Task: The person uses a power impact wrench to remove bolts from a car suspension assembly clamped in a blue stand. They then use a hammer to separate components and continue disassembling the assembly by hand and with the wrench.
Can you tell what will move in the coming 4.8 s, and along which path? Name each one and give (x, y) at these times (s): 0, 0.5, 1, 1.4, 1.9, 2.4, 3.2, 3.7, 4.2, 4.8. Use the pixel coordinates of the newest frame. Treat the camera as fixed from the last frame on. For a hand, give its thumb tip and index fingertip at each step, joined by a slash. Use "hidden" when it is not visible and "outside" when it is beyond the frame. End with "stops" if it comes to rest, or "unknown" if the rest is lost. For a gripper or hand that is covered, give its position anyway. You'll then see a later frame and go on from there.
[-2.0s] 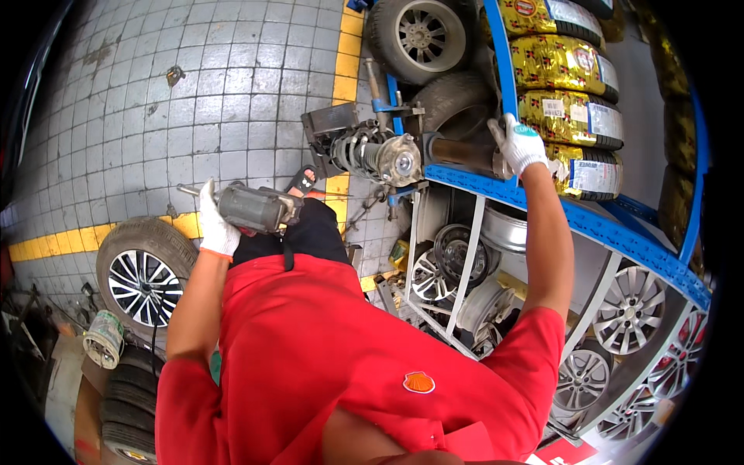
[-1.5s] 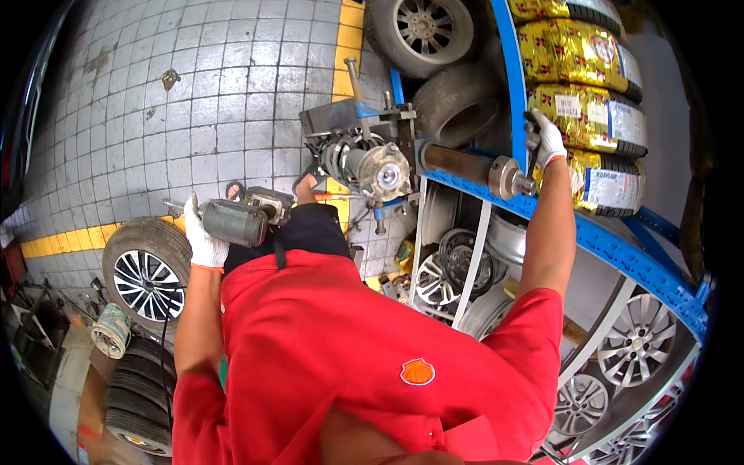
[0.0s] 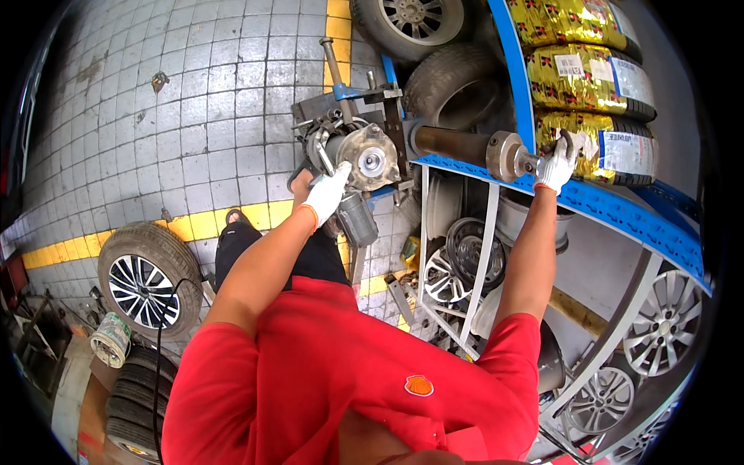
cordless impact wrench: (355, 216) (356, 208) (354, 207) (355, 200) (348, 204) (332, 201) (266, 220) (242, 193) (214, 184) (214, 184)
spring compressor crank handle: (563, 144) (522, 196) (479, 114) (535, 69) (546, 145) (555, 138) (566, 128) hidden hidden (529, 135)
left hand: (345, 165)/(351, 186) (349, 151)/(344, 169) (354, 154)/(347, 175) (351, 165)/(348, 161) (346, 157)/(337, 185) (353, 155)/(347, 171) (243, 194)/(262, 206) (220, 180)/(234, 190) (250, 186)/(263, 192) (405, 182)/(398, 193)
right hand: (560, 139)/(559, 130) (509, 216)/(526, 204) (474, 104)/(481, 91) (530, 50)/(524, 46) (559, 127)/(560, 123) (556, 132)/(559, 120) (570, 125)/(572, 115) (571, 139)/(573, 123) (572, 124)/(575, 111) (529, 130)/(535, 128)

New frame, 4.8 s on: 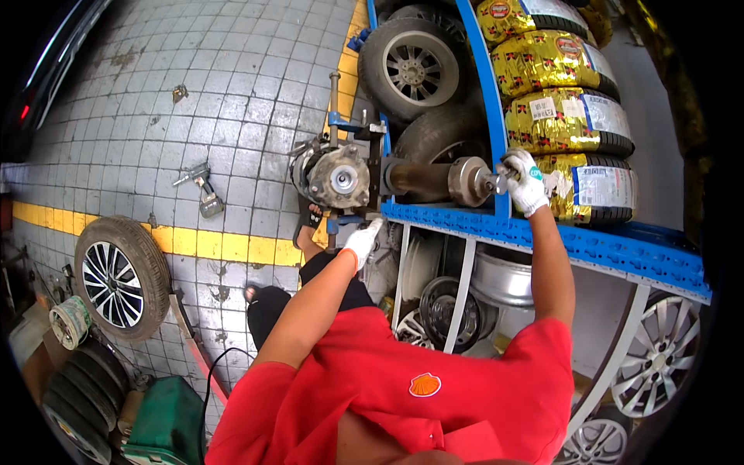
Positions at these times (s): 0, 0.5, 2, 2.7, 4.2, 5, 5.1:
spring compressor crank handle: (502, 174) (522, 182) (443, 91) (497, 83) (501, 117) stops
round metal strut top mount: (341, 178) (341, 178) (341, 178) (341, 178) (348, 150) (358, 146) (352, 145)
left hand: (381, 221)/(374, 234) (383, 214)/(364, 230) (392, 201)/(377, 213) (393, 200)/(377, 216) (380, 198)/(363, 207) (349, 143)/(324, 143) (344, 133)/(324, 135)
right hand: (503, 170)/(509, 167) (518, 186)/(523, 176) (438, 90)/(441, 83) (495, 71)/(488, 65) (351, 173)/(364, 117) (354, 166)/(363, 112) (353, 160)/(362, 114)

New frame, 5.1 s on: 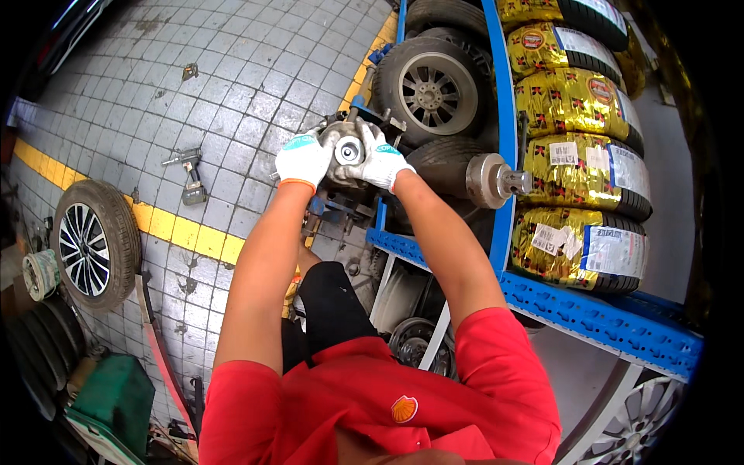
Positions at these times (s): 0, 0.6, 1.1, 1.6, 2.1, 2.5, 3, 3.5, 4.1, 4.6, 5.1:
round metal strut top mount: (346, 152) (354, 155) (356, 159) (338, 167) stops
long chrome socket: hidden hidden hidden hidden (306, 268) (332, 252) (340, 246) (340, 252) (350, 237) (360, 247) (363, 247)
left hand: (341, 138)/(319, 136) (339, 130)/(323, 137) (339, 134)/(323, 138) (296, 148)/(294, 167) (292, 208)/(307, 223) (318, 203)/(328, 204) (312, 187)/(329, 192) (305, 190)/(327, 195) (325, 206)/(331, 193) (353, 219)/(357, 203) (344, 216)/(339, 203)
right hand: (345, 171)/(366, 122) (360, 118)/(364, 122) (361, 118)/(367, 122) (349, 123)/(357, 128) (356, 121)/(362, 124) (360, 123)/(366, 123) (358, 128)/(366, 122) (351, 236)/(346, 221) (364, 221)/(353, 220) (355, 229)/(358, 215) (362, 222)/(358, 214)

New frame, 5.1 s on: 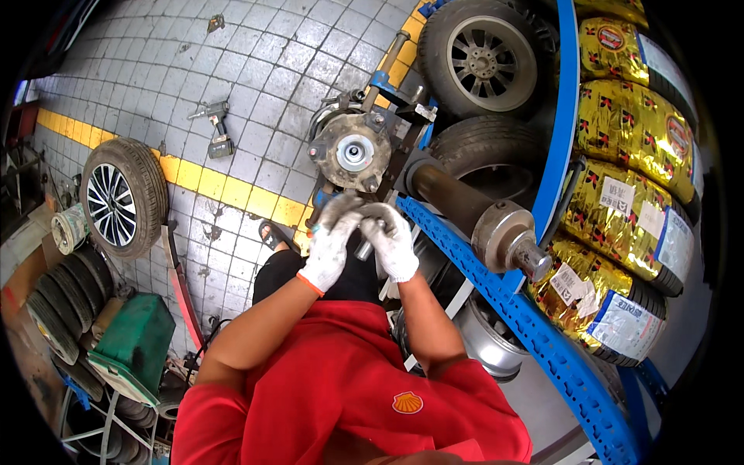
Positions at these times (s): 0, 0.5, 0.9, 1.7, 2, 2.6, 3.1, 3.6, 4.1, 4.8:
round metal strut top mount: (351, 152) (351, 151) (366, 140) (364, 143) (373, 140) (366, 126) (371, 133) (373, 130) (375, 126) (376, 122)
long chrome socket: (364, 248) (413, 90) (417, 82) (421, 86) (426, 87) (405, 125) (384, 163) (383, 145) (381, 133) (377, 141)
left hand: (348, 213)/(346, 194) (322, 127)/(314, 124) (341, 115)/(337, 110) (345, 113)/(337, 110) (351, 115)/(343, 112) (354, 116)/(345, 111) (355, 116)/(347, 111) (357, 117)/(349, 112) stops
right hand: (366, 221)/(364, 209) (403, 99)/(403, 98) (406, 89)/(412, 91) (401, 92)/(404, 92) (416, 101)/(421, 101) (370, 145)/(376, 134) (383, 125)/(392, 125) (382, 145)/(392, 127) (387, 133)/(391, 117) (382, 155)/(394, 139)

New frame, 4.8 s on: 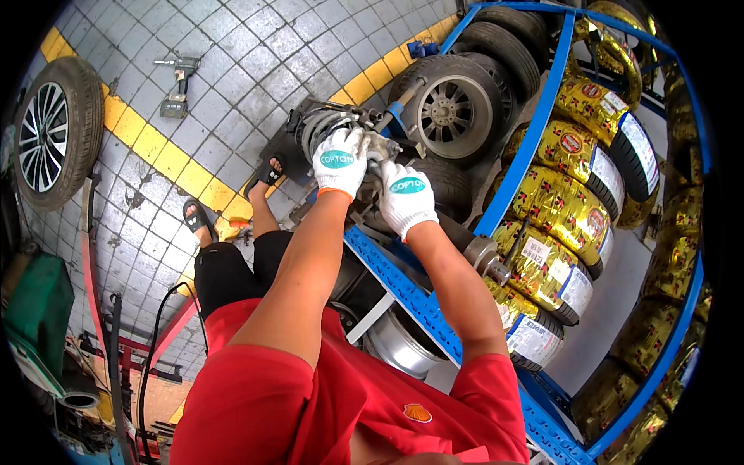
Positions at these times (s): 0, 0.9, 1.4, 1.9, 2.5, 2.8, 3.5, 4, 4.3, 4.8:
cordless impact wrench: (180, 81) (180, 81) (180, 81) (180, 81) (180, 81) (185, 78) (188, 161) (290, 239) (362, 281) (376, 222)
round metal strut top mount: (377, 151) (375, 152) (373, 152) (368, 163) (351, 165) stops
long chrome socket: (375, 169) (382, 169) (378, 171) (376, 181) (203, 157) (152, 148) (186, 114) (209, 94) stops
left hand: (366, 140)/(357, 134) (366, 144)/(358, 136) (365, 142)/(358, 134) (355, 145)/(349, 137) (194, 136)/(200, 137) (150, 134)/(152, 136) (173, 107)/(174, 113) (297, 130)/(306, 151) (373, 200)/(373, 208) (371, 172)/(376, 188)
right hand: (378, 182)/(389, 171) (377, 175)/(395, 175) (375, 171)/(389, 170) (395, 181)/(401, 178) (204, 147)/(208, 143) (183, 86)/(196, 85) (190, 167)/(186, 159) (296, 244)/(283, 217) (342, 285)/(350, 260) (356, 251)/(362, 231)

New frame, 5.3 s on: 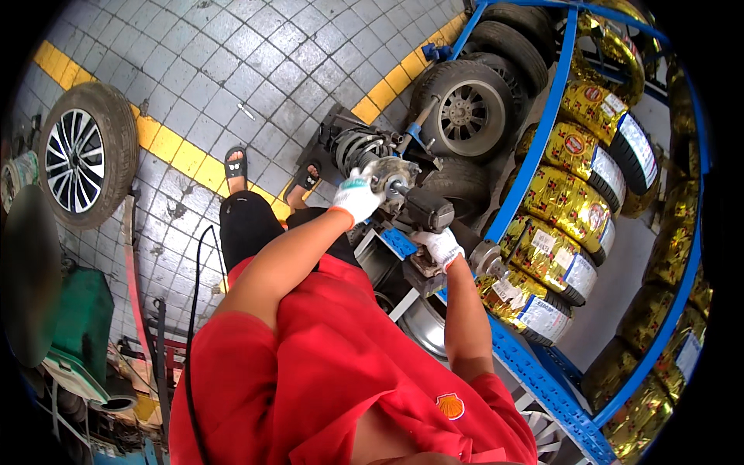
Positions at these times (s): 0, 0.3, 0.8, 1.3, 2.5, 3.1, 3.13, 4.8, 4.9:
cordless impact wrench: (424, 217) (427, 216) (427, 216) (423, 219) (422, 220) (421, 218) (421, 219) (384, 283) (383, 285)
left hand: (382, 194)/(370, 164) (384, 184)/(374, 160) (380, 181)/(370, 163) (381, 181)/(369, 168) (382, 179)/(372, 163) (380, 178)/(372, 162) (381, 178)/(372, 162) (375, 234)/(379, 239) (382, 231)/(387, 237)
right hand: (412, 236)/(415, 230) (415, 234)/(419, 229) (411, 235)/(414, 230) (408, 239)/(412, 237) (403, 236)/(406, 231) (408, 237)/(410, 225) (409, 238)/(410, 225) (377, 286)/(376, 269) (380, 283)/(375, 266)

